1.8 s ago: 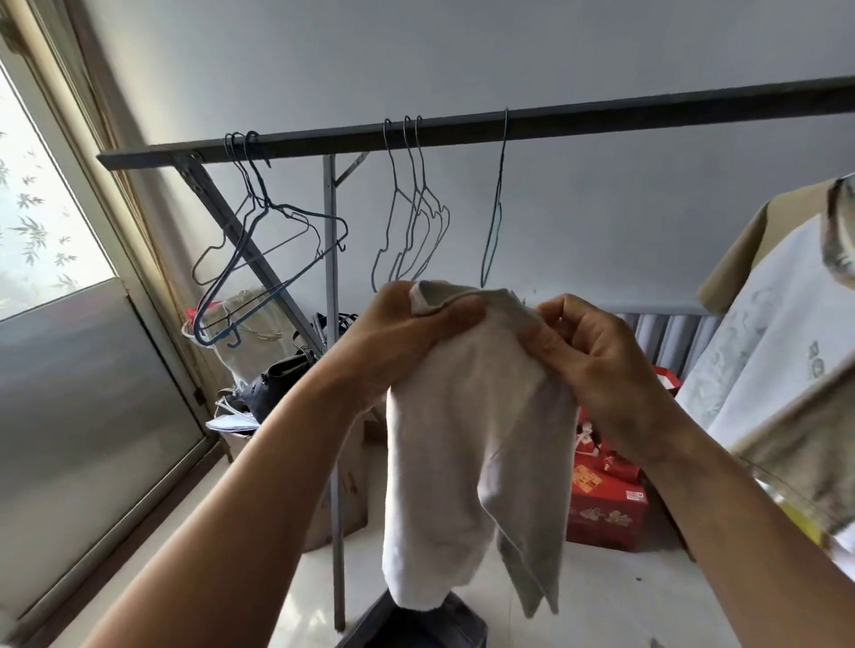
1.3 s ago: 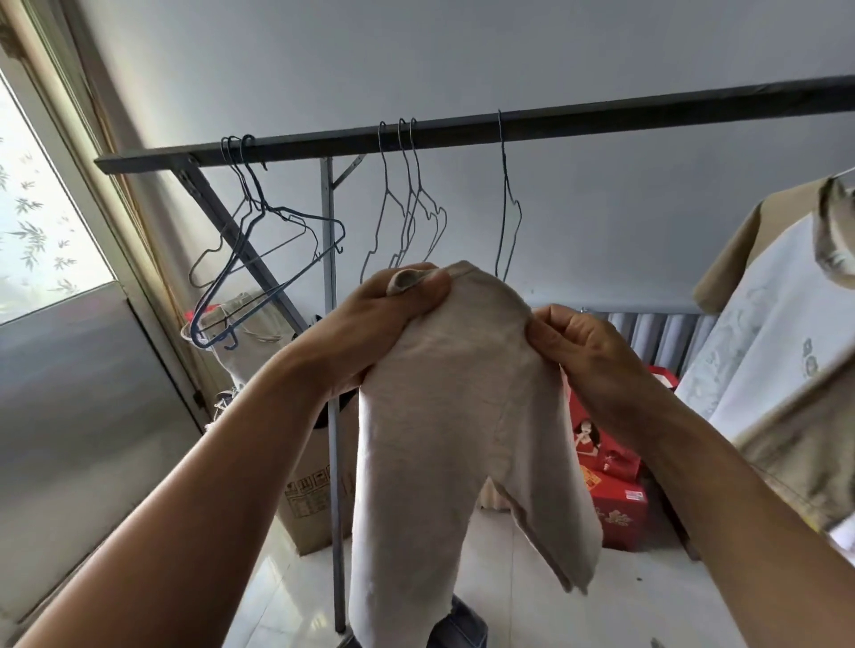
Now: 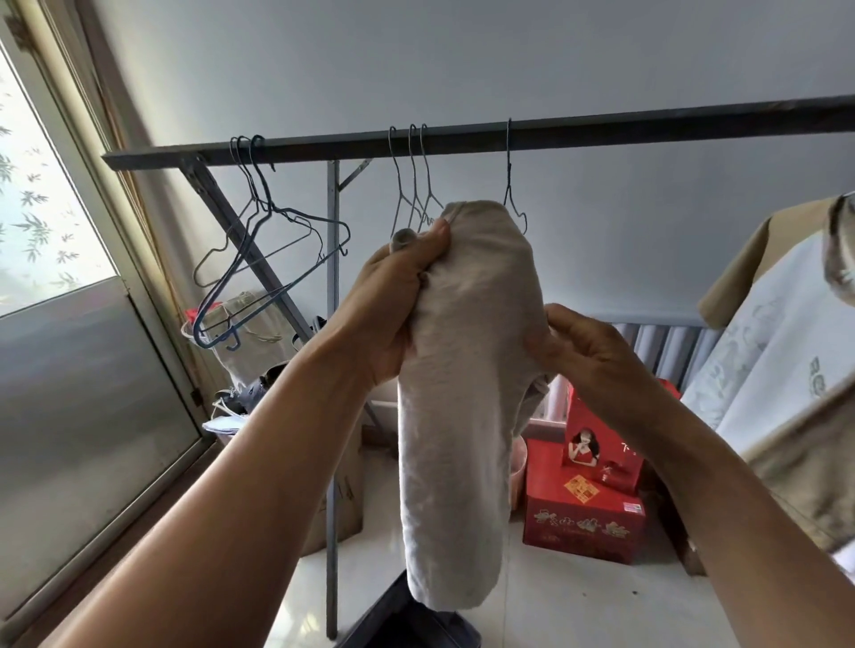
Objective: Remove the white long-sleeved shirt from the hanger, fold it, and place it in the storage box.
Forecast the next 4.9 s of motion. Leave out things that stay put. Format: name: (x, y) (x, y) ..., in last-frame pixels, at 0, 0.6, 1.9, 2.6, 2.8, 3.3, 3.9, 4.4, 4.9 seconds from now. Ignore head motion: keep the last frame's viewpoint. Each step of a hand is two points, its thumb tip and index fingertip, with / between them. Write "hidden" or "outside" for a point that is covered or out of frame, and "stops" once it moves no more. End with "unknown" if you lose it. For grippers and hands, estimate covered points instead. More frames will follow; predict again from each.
off-white long-sleeved shirt: (465, 401) (453, 400) (478, 453) (480, 435) (488, 454) (482, 435) (492, 394) (469, 404) (414, 499)
left hand: (455, 228)/(467, 268) (440, 237)/(452, 257) (438, 357)/(447, 329) (458, 392)/(464, 380) (465, 388)/(460, 396) (436, 353)/(436, 360) (446, 407)/(469, 420) (443, 400)/(444, 398) (389, 450)/(384, 435)
right hand: (521, 329)/(501, 330) (500, 363)/(505, 336) (511, 381)/(497, 324) (516, 329)/(526, 348) (538, 314)/(522, 343) (521, 382)/(508, 370) (513, 368)/(501, 359) (488, 415)/(475, 394) (380, 383)/(378, 375)

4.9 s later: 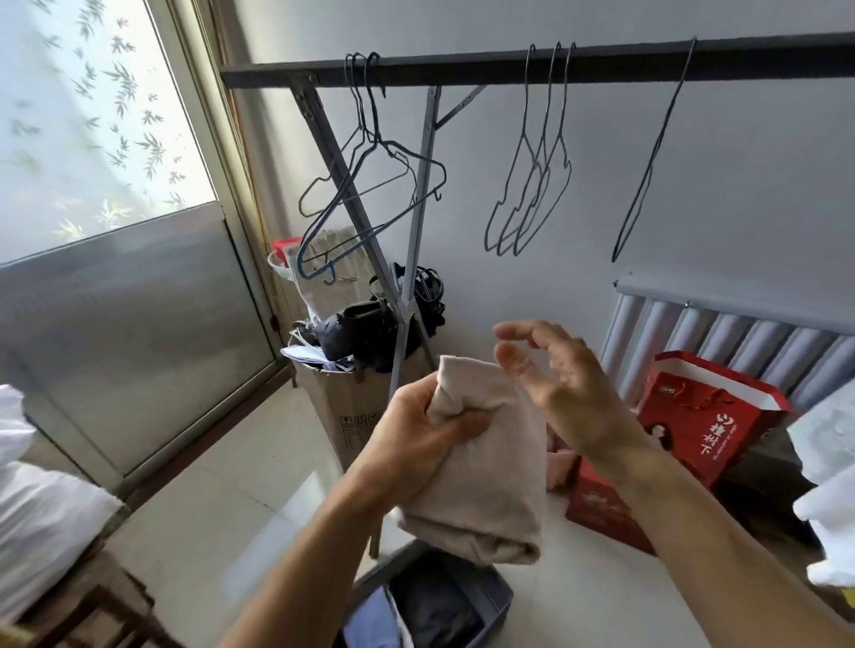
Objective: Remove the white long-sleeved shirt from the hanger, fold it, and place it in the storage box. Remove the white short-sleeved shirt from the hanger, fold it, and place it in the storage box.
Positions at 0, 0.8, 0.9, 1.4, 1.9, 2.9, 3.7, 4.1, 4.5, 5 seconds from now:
off-white long-sleeved shirt: (484, 461) (390, 469) (380, 480) (373, 514) (395, 641) (385, 639) (385, 639) hidden hidden hidden
white T-shirt with brown short sleeves: (828, 481) (828, 481) (828, 481) (828, 481) (828, 481) (828, 481) (828, 481) (828, 481) (828, 481) outside
left hand: (489, 414)/(484, 398) (318, 412)/(327, 409) (313, 426)/(317, 417) (333, 516)/(312, 495) (357, 647)/(355, 620) (368, 590)/(368, 585) (405, 446)/(415, 437) (526, 417)/(541, 409) (675, 412)/(691, 401) (737, 404)/(752, 396)
right hand: (493, 343)/(488, 334) (401, 388)/(337, 432) (364, 401)/(325, 439) (356, 501)/(356, 487) (391, 610)/(385, 606) (379, 590)/(383, 578) (424, 450)/(416, 443) (554, 427)/(542, 415) outside outside

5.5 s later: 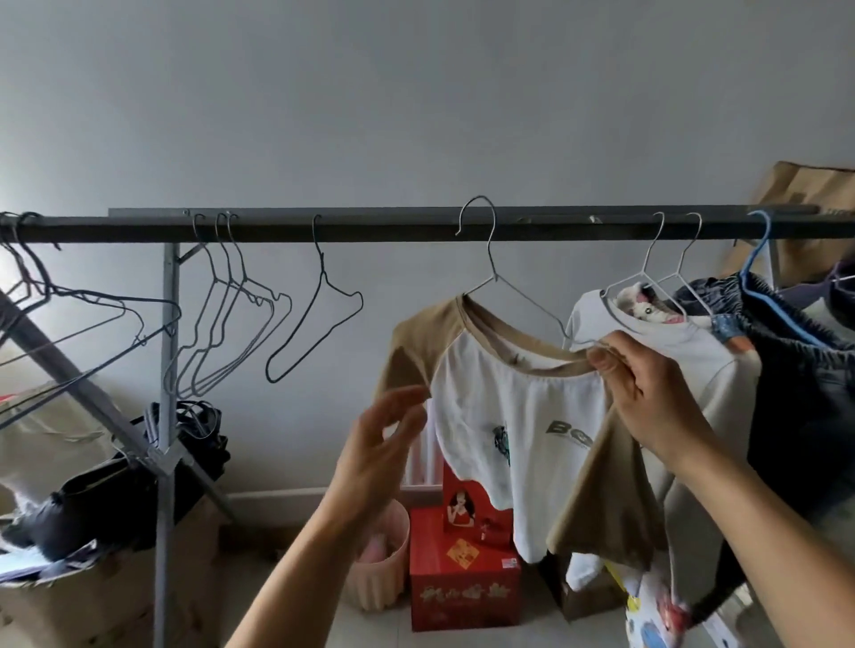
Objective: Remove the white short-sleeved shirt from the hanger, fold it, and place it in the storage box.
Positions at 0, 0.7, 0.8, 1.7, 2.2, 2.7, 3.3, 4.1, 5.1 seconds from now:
white T-shirt with brown short sleeves: (521, 434) (417, 540) (412, 535) (326, 557) (305, 536) (237, 521) (256, 574) (232, 614) (224, 596)
white wire hanger: (502, 287) (368, 342) (351, 343) (417, 370) (490, 293) (439, 303) (429, 310) stops
left hand: (422, 406)/(436, 390) (315, 379)/(321, 416) (298, 381)/(309, 415) (326, 404)/(317, 421) (296, 371)/(299, 391) (275, 367)/(273, 383) (260, 381)/(254, 400) (243, 392)/(247, 406) (44, 430)/(86, 426)
right hand: (589, 344)/(602, 370) (530, 389)/(529, 393) (533, 377)/(533, 394) (443, 372)/(437, 379) (530, 310)/(522, 310) (451, 304)/(451, 320) (279, 425)/(258, 395) (276, 481)/(291, 480) (333, 433)/(331, 451)

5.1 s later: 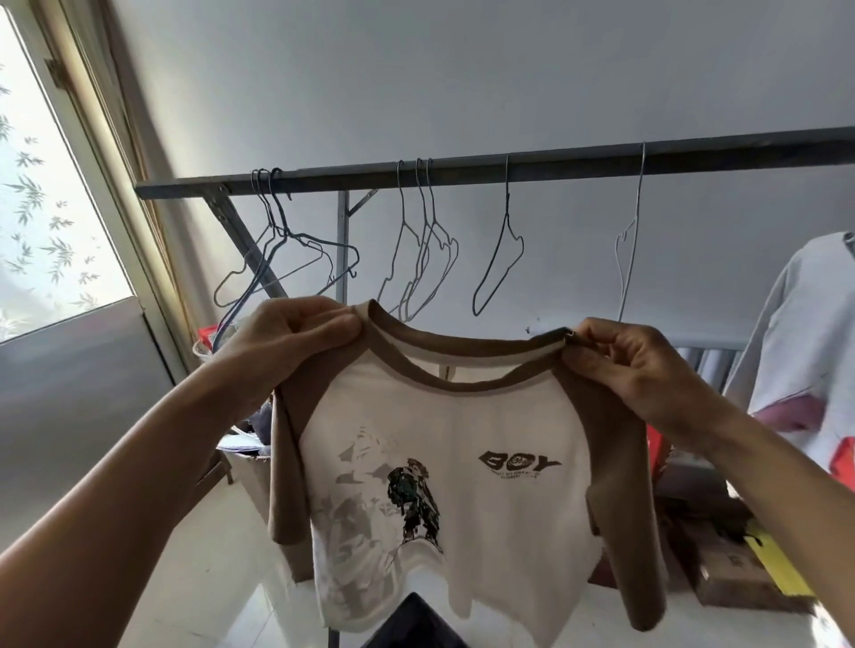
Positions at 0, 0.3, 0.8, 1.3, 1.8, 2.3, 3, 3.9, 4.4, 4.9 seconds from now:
white T-shirt with brown short sleeves: (461, 474) (468, 490) (506, 522) (520, 537) (502, 490) (465, 463) (444, 457) (459, 424) (450, 465) (486, 454)
left hand: (366, 320)/(366, 327) (388, 334)/(391, 354) (481, 362)/(476, 381) (484, 345)/(512, 380) (517, 366)/(480, 365) (513, 284)/(485, 308) (471, 261)/(456, 288) (419, 261)/(423, 292) (482, 248)/(477, 279) (431, 221)/(438, 224)
right hand: (563, 353)/(561, 368) (570, 339)/(571, 358) (509, 355)/(517, 393) (486, 356)/(494, 385) (507, 348)/(495, 362) (543, 434)/(538, 430) (503, 439)/(515, 408) (605, 352)/(608, 348) (451, 450)/(457, 409) (493, 423)/(477, 398)

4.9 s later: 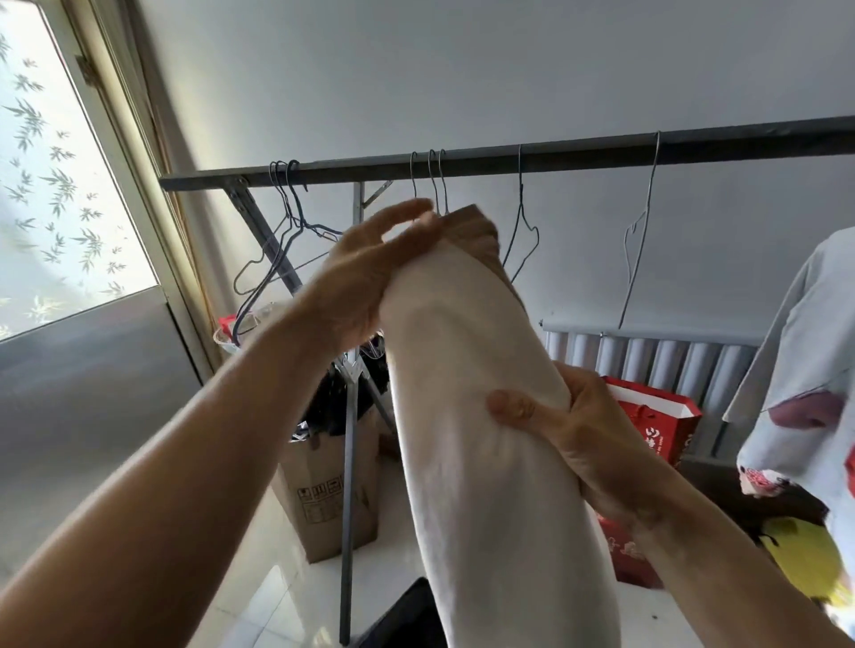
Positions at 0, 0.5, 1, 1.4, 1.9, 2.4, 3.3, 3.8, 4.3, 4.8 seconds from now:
white T-shirt with brown short sleeves: (488, 434) (540, 490) (535, 528) (532, 523) (536, 511) (549, 463) (525, 427) (502, 423) (505, 442) (497, 482)
left hand: (438, 210)/(447, 213) (514, 433)/(537, 440) (491, 414)/(464, 360) (485, 432)/(500, 421) (476, 363)/(488, 390) (490, 415)/(485, 393) (494, 410)/(538, 437) (491, 404)/(483, 397) (507, 442)/(491, 390) (489, 479)/(525, 405)
right hand: (494, 403)/(480, 380) (528, 388)/(510, 367) (547, 406)/(561, 359) (544, 437)/(555, 434) (598, 378)/(551, 404) (577, 412)/(565, 406) (544, 411)/(532, 398) (526, 460)/(523, 419) (551, 437)/(590, 413) (533, 415)/(536, 410)

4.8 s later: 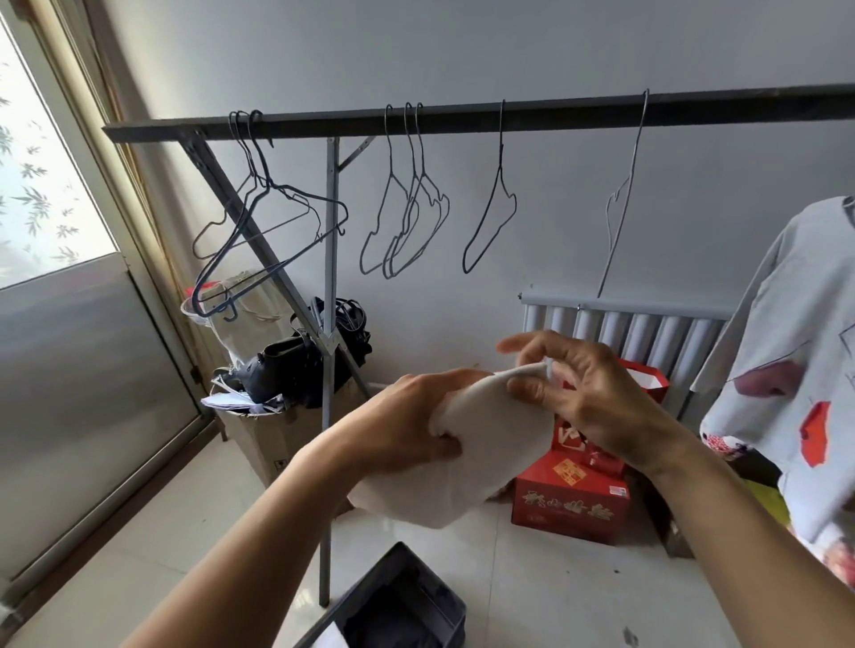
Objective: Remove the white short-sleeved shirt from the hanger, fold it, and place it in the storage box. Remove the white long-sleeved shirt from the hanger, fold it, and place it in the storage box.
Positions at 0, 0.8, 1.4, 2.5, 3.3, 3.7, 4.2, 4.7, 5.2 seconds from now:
white T-shirt with brown short sleeves: (470, 452) (411, 452) (278, 479) (284, 599) outside outside (293, 615) (293, 615) hidden
left hand: (463, 449)/(501, 374) (401, 437)/(405, 426) (263, 462)/(265, 458) (263, 637)/(251, 605) outside outside (313, 609)/(312, 606) (317, 490)/(322, 484) (489, 409)/(497, 401)
right hand: (508, 383)/(512, 379) (385, 330)/(404, 332) (349, 416)/(298, 448) (304, 570)/(298, 570) outside/(349, 644) (353, 644)/(360, 628) (329, 601)/(325, 601) (363, 491)/(355, 490) (569, 436)/(556, 428)

